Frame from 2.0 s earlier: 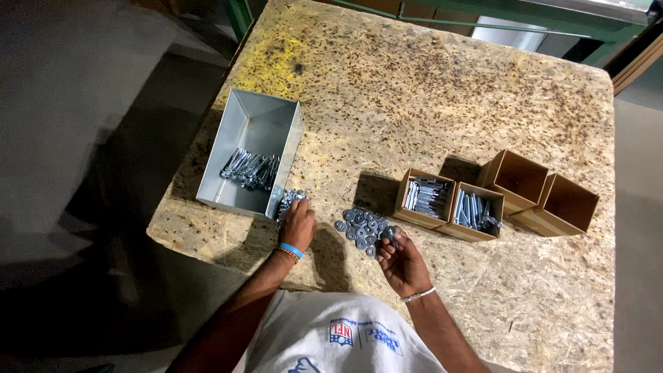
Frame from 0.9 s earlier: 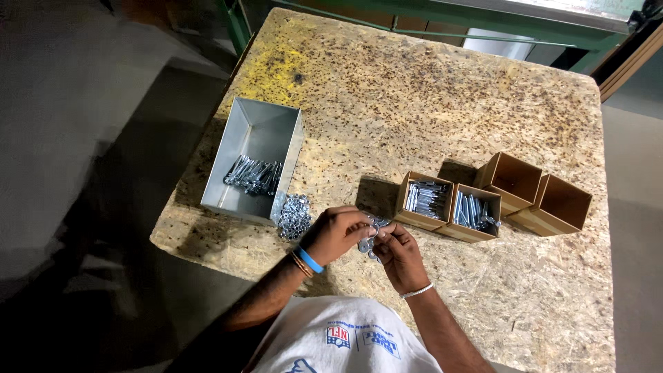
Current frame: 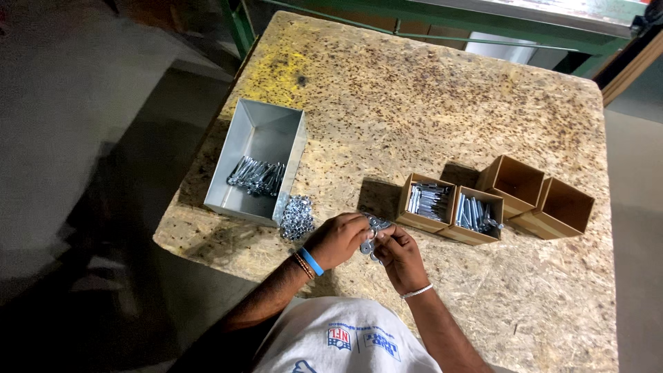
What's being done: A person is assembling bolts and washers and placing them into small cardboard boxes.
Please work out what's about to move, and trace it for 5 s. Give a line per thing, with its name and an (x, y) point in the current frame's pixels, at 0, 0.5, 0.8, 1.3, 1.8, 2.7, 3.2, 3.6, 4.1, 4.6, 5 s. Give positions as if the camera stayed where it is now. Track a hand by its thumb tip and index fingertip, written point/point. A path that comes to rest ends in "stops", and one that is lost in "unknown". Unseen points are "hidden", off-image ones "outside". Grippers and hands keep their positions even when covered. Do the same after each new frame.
steel bolt with sleeve and washer: (375, 236) (350, 237) (338, 243) (254, 165) hidden hidden hidden hidden hidden hidden hidden
steel bolt: hidden hidden hidden hidden hidden (504, 255) (459, 242) (421, 243) (410, 241) (397, 250) (412, 255)
metal sleeve: hidden hidden hidden hidden hidden hidden (428, 214) (403, 234) (394, 232) hidden hidden
left hand: (368, 232)/(368, 232) (345, 234)/(346, 233) (333, 240)/(338, 232) (270, 183)/(273, 181) (333, 185)/(339, 183) (436, 219)/(427, 204) (422, 217)/(420, 205) (400, 236)/(401, 226) (392, 233)/(394, 225) (378, 232)/(378, 219) (349, 233)/(347, 228)
right hand: (376, 235)/(378, 237) (354, 237)/(355, 238) (346, 236)/(345, 240) (466, 213)/(475, 206) (465, 220)/(475, 220) (510, 261)/(499, 249) (459, 246)/(460, 238) (421, 246)/(418, 239) (416, 244)/(417, 243) (397, 245)/(391, 239) (410, 249)/(406, 242)

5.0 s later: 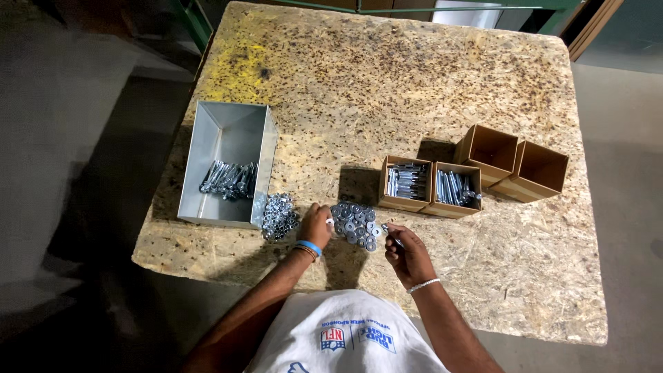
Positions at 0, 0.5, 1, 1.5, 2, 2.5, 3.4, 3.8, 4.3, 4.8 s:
steel bolt: (394, 237) (369, 227) (372, 224) (372, 223) (372, 221) (370, 224) (376, 226) (373, 225) (377, 224) (352, 226)
flat steel washer: (329, 223) (361, 222) (366, 215) (367, 217) (363, 219) (361, 224) (363, 226) hidden hidden hidden
left hand: (331, 223)/(328, 219) (357, 220)/(359, 215) (324, 215)/(323, 210) (293, 205)/(293, 203) (354, 221)/(359, 210) (354, 226)/(359, 221) (358, 223)/(360, 216) (356, 227)/(358, 215) (349, 223)/(356, 215) (342, 225)/(342, 225)
right hand: (391, 231)/(386, 226) (369, 227)/(367, 227) (370, 222)/(371, 221) (373, 223)/(373, 222) (365, 225)/(367, 220) (362, 229)/(364, 226) (364, 228)/(369, 228) (368, 227)/(368, 226) (362, 228)/(365, 225) (344, 231)/(347, 224)

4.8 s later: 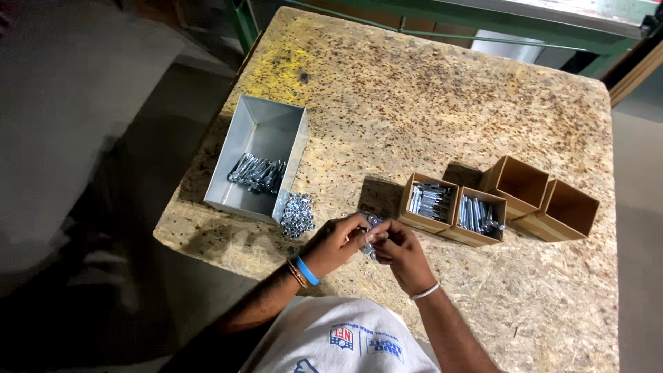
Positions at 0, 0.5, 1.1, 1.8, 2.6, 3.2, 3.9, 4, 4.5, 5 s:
steel bolt: (377, 236) (251, 166) hidden hidden hidden hidden hidden hidden hidden hidden
steel bolt: hidden hidden hidden hidden (498, 219) (428, 224) (410, 237) (413, 237) (409, 242) (397, 229)
left hand: (368, 234)/(368, 234) (261, 180)/(266, 175) (280, 183)/(287, 181) (430, 215)/(422, 209) (434, 219)/(434, 210) (399, 219)/(399, 211) (372, 231)/(368, 229) (372, 237)/(365, 233) (375, 234)/(373, 230) (389, 218)/(395, 215)
right hand: (369, 240)/(372, 234) (376, 231)/(378, 223) (470, 222)/(476, 212) (481, 209)/(490, 206) (505, 223)/(505, 219) (435, 227)/(438, 221) (410, 236)/(408, 234) (414, 238)/(412, 236) (407, 242)/(406, 241) (396, 227)/(396, 229)

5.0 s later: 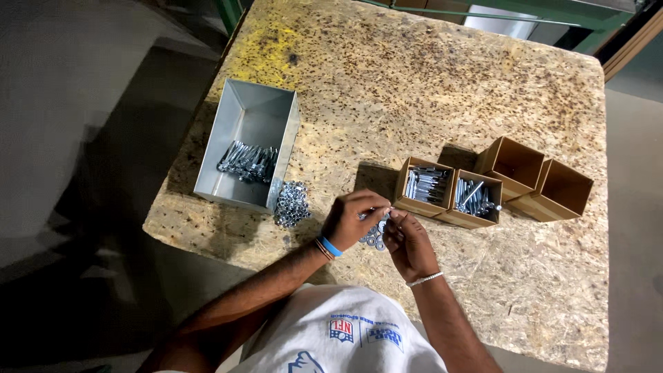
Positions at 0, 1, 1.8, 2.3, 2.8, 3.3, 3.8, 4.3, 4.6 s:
flat steel washer: (386, 212) (387, 211) (378, 216) (374, 218) (378, 222) (378, 223) hidden hidden hidden
small hex nut: hidden hidden (358, 205) (371, 217) (374, 221) stops
left hand: (384, 207)/(390, 204) (334, 209)/(334, 200) (359, 207)/(355, 196) (372, 220)/(372, 209) (375, 221)/(370, 212) (373, 225)/(370, 213) (376, 221)/(379, 216) (371, 234)/(375, 220) (372, 225)/(378, 217)
right hand: (390, 216)/(391, 217) (389, 215)/(391, 217) (382, 220)/(384, 218) (375, 224)/(377, 219) (377, 224)/(381, 221) stops

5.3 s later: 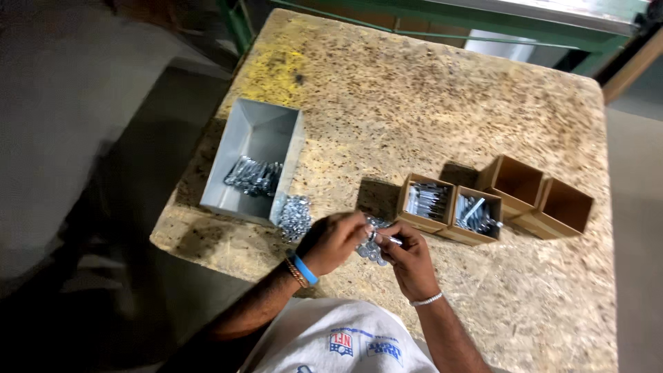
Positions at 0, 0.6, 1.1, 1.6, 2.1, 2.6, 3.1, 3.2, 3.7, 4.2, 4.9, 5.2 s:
steel bolt: (387, 239) (366, 242) (260, 174) hidden hidden hidden hidden hidden hidden hidden hidden hidden
steel bolt: hidden hidden hidden hidden hidden hidden (478, 228) (456, 227) (398, 249) (385, 262) (381, 257) (380, 251)
metal sleeve: hidden hidden hidden hidden hidden hidden hidden (416, 200) (375, 245) hidden hidden hidden
left hand: (368, 231)/(365, 231) (354, 241)/(360, 237) (266, 180)/(265, 173) (242, 188)/(245, 172) (298, 189)/(310, 179) (407, 205)/(406, 192) (417, 203)/(426, 193) (416, 202)/(425, 193) (389, 251)/(393, 243) (358, 229)/(359, 220) (339, 231)/(341, 225) (367, 233)/(372, 230)
right hand: (374, 239)/(379, 236) (367, 243)/(365, 245) (375, 235)/(375, 225) (479, 211)/(485, 209) (468, 212)/(480, 206) (489, 207)/(491, 205) (479, 228)/(479, 224) (463, 231)/(463, 228) (392, 247)/(395, 247) (380, 259)/(382, 262) (378, 251)/(384, 259) (376, 245)/(380, 253)

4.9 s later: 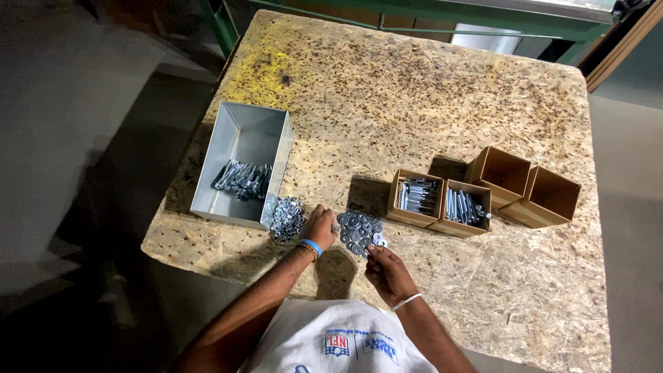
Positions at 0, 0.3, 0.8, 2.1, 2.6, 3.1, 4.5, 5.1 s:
steel bolt: (372, 254) (371, 248) (373, 244) (376, 239) (384, 234) (384, 235) (381, 236) (353, 238)
left hand: (331, 231)/(333, 225) (357, 231)/(362, 228) (362, 237)/(368, 233) (334, 211)/(332, 202) (365, 227)/(370, 219) (365, 232)/(372, 222) (361, 225)/(360, 227) (343, 237)/(350, 235)
right hand: (369, 248)/(375, 256) (367, 243)/(371, 251) (374, 232)/(375, 241) (380, 233)/(382, 239) (377, 231)/(379, 233) (376, 231)/(377, 235) (371, 231)/(374, 235) (358, 234)/(362, 243)

